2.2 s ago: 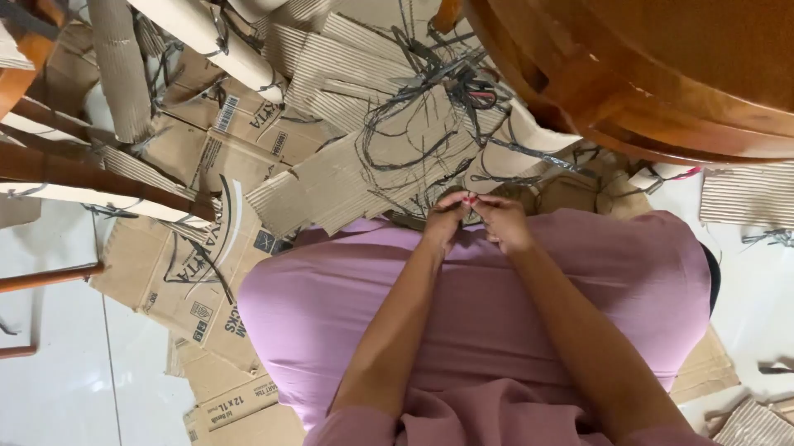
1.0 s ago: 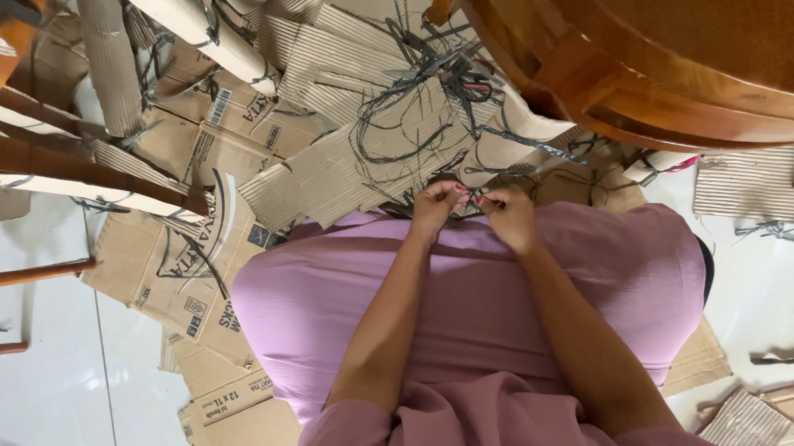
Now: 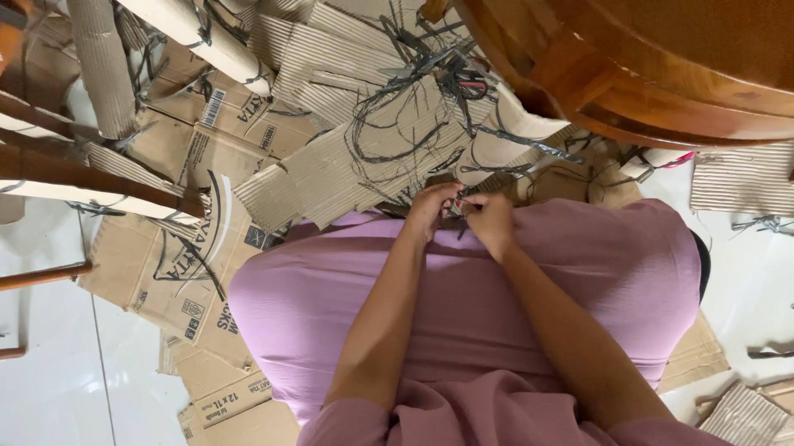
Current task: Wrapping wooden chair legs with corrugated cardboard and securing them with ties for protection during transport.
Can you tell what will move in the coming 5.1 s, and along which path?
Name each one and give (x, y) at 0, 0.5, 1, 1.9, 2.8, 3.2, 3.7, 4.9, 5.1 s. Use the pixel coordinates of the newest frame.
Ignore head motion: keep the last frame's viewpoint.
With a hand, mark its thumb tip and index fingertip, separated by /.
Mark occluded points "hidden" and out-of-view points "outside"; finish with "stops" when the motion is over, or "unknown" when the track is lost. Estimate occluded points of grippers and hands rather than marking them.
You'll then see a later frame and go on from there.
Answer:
black plastic tie strand: (460, 198) (462, 196) (460, 196) (459, 200) (484, 179) (487, 203) (484, 180) hidden hidden
left hand: (460, 186)/(461, 186) (460, 187)/(456, 194) (458, 191)/(458, 191) (458, 191)/(460, 187) (428, 169)/(433, 173) (477, 206)/(474, 206) (465, 205)/(462, 203) (406, 177)/(385, 166) (376, 179)/(340, 175)
right hand: (465, 203)/(461, 198) (464, 193)/(465, 190) (463, 192)/(464, 189) (468, 196)/(462, 191) (536, 176)/(532, 170) (500, 187)/(502, 184) (503, 174)/(506, 166) (461, 220)/(460, 215) (460, 218)/(458, 211)

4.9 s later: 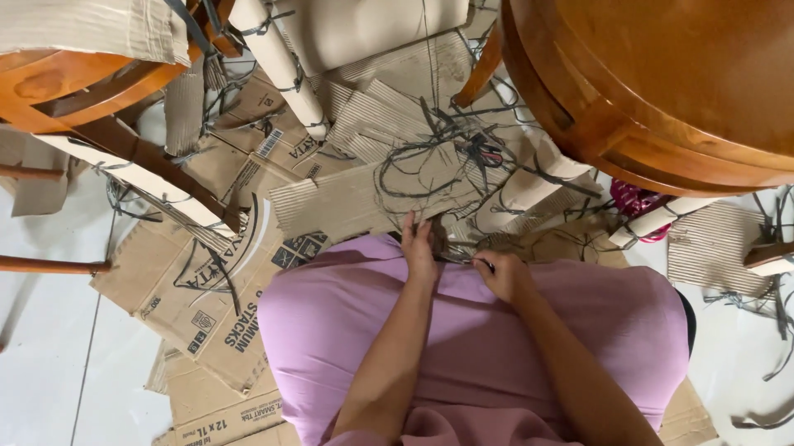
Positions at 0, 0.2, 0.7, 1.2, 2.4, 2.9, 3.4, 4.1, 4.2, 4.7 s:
round-seat wooden chair: (676, 62) (676, 62) (676, 62) (676, 62) (661, 1) outside outside outside outside (493, 24)
slim dark utility knife: (484, 264) (484, 261) (537, 238) (645, 235) (687, 194) (617, 231) (569, 222) (490, 207) (492, 212) (578, 175)
left hand: (429, 221)/(410, 211) (405, 218)/(371, 211) (487, 237)/(460, 202) (560, 268)/(527, 229) (495, 173)/(463, 124) (444, 118)/(419, 61) (521, 243)/(502, 178) (445, 196)/(443, 186) (448, 197)/(442, 184) (445, 216)/(415, 190)
right hand: (476, 263)/(474, 259) (474, 261)/(472, 255) (528, 228)/(531, 224) (634, 223)/(647, 219) (649, 194)/(650, 205) (585, 193)/(596, 193) (522, 174)/(532, 214) (441, 193)/(450, 194) (435, 192)/(446, 187) (565, 164)/(565, 159)

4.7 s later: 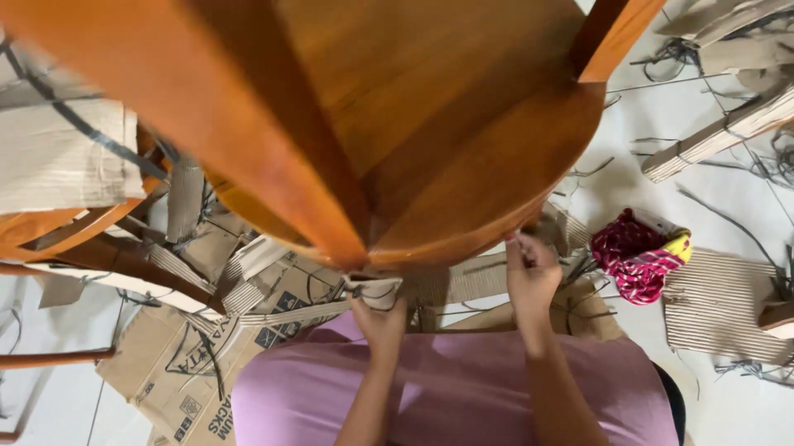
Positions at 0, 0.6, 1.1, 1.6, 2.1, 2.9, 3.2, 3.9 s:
round-seat wooden chair: (416, 124) (380, 113) (385, 115) (455, 102) (513, 90) (425, 91) (429, 89) (442, 80)
slim dark utility knife: (526, 251) (510, 236) (512, 243) hidden hidden hidden hidden hidden
left hand: (406, 294)/(371, 272) (379, 297)/(360, 290) (377, 283)/(357, 289) (384, 272)/(360, 267) (388, 234)/(367, 216) (334, 209)/(297, 180) (340, 235)/(299, 203) (436, 306)/(432, 273)
right hand: (511, 240)/(511, 236) (508, 177)/(513, 166) (508, 198)/(521, 179) (539, 234)/(561, 221) (555, 249)/(592, 230) (460, 260)/(503, 253) (466, 258)/(505, 254) (467, 255)/(519, 250)

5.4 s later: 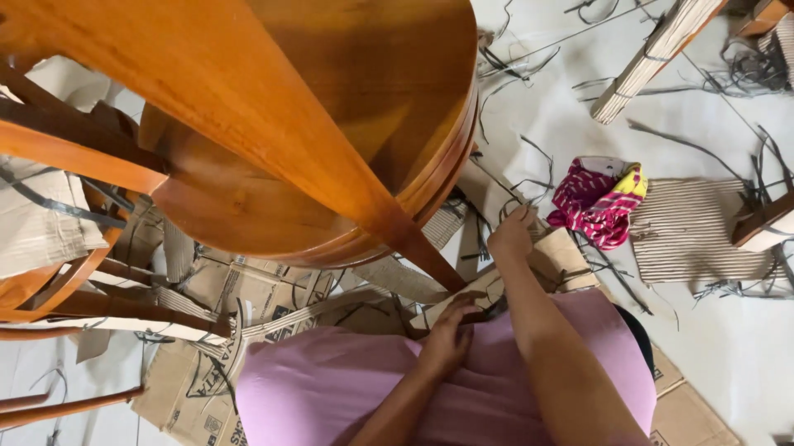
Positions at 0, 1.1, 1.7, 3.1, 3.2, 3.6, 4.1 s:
curled corrugated cardboard sleeve: hidden (479, 196) (495, 162) (538, 223) (554, 239) (429, 240) (365, 262)
slim dark utility knife: hidden hidden (511, 228) (530, 296) (524, 295) (493, 290) (437, 280)
left hand: (468, 329)/(479, 310) (460, 327)/(475, 309) (448, 319)/(463, 305) (504, 279)/(495, 242) (505, 296)/(502, 256) (470, 336)/(428, 274) (389, 309)/(354, 268)
right hand: (500, 237)/(527, 207) (478, 230)/(486, 230) (496, 244)/(500, 250) (503, 315)/(502, 307) (498, 320)/(510, 291) (466, 315)/(471, 333) (401, 300)/(422, 293)

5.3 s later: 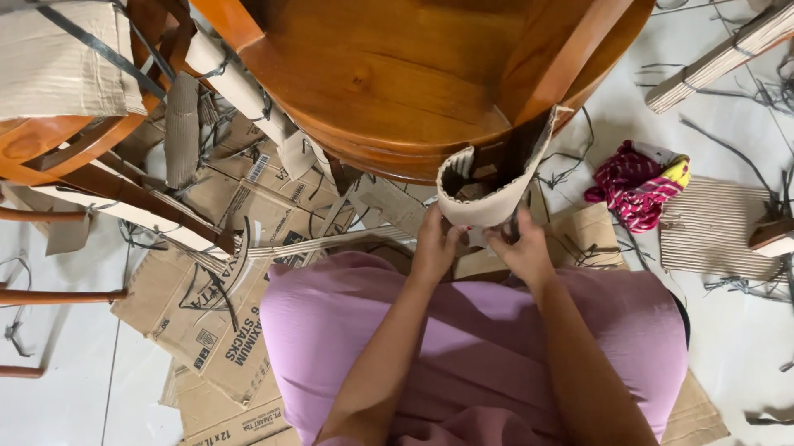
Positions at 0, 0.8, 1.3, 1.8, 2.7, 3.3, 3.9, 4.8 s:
round-seat wooden chair: (434, 43) (434, 43) (434, 43) (434, 43) (434, 43) (410, 23) outside outside
curled corrugated cardboard sleeve: (494, 198) (428, 192) (599, 307) (542, 291) (544, 282) (527, 289) stops
red and black scissors: hidden hidden hidden hidden (513, 152) (498, 159) (484, 166) (487, 166)
left hand: (467, 225)/(452, 197) (424, 227)/(408, 203) (499, 298)/(484, 289) (478, 295)/(484, 285) (489, 292)/(488, 282) (466, 220)/(460, 216) (461, 222)/(453, 209) (458, 213)/(450, 199)
right hand: (489, 238)/(505, 212) (440, 224)/(460, 203) (512, 208)/(511, 200) (491, 177)/(489, 171) (498, 188)/(506, 155) (484, 189)/(480, 193) (494, 185)/(490, 172) (492, 192)/(487, 186)

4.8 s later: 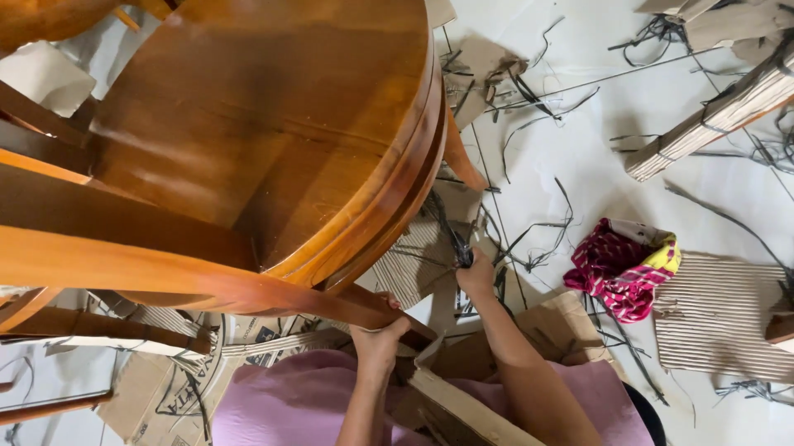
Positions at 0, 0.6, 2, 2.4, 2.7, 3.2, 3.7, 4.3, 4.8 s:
round-seat wooden chair: (267, 142) (266, 151) (282, 203) stops
curled corrugated cardboard sleeve: (471, 415) (471, 415) (471, 415) outside outside stops
red and black scissors: (457, 243) (480, 270) (592, 292) (575, 332) (568, 380) (449, 432) (427, 412) (431, 408) (428, 402)
slim dark utility knife: hidden hidden hidden hidden (630, 415) outside (571, 313) (441, 372) (512, 344)
flat corrugated cardboard scrap: (422, 254) (436, 268) (503, 297) (501, 330) (492, 354) (492, 354) (492, 354) (451, 321) (501, 288)
left hand: (405, 320)/(393, 308) (401, 344)/(389, 335) outside/(476, 383) outside (457, 437)/(481, 407) (440, 391)/(449, 377) (415, 378)/(428, 374) (419, 378)/(428, 380) (418, 378)/(426, 367)
right hand: (464, 269)/(458, 264) (488, 308)/(479, 299) (576, 311)/(591, 306) (581, 343)/(587, 362) (578, 437)/(564, 433) outside (549, 318)/(539, 320) (460, 382)/(447, 375) (494, 354)/(502, 344)

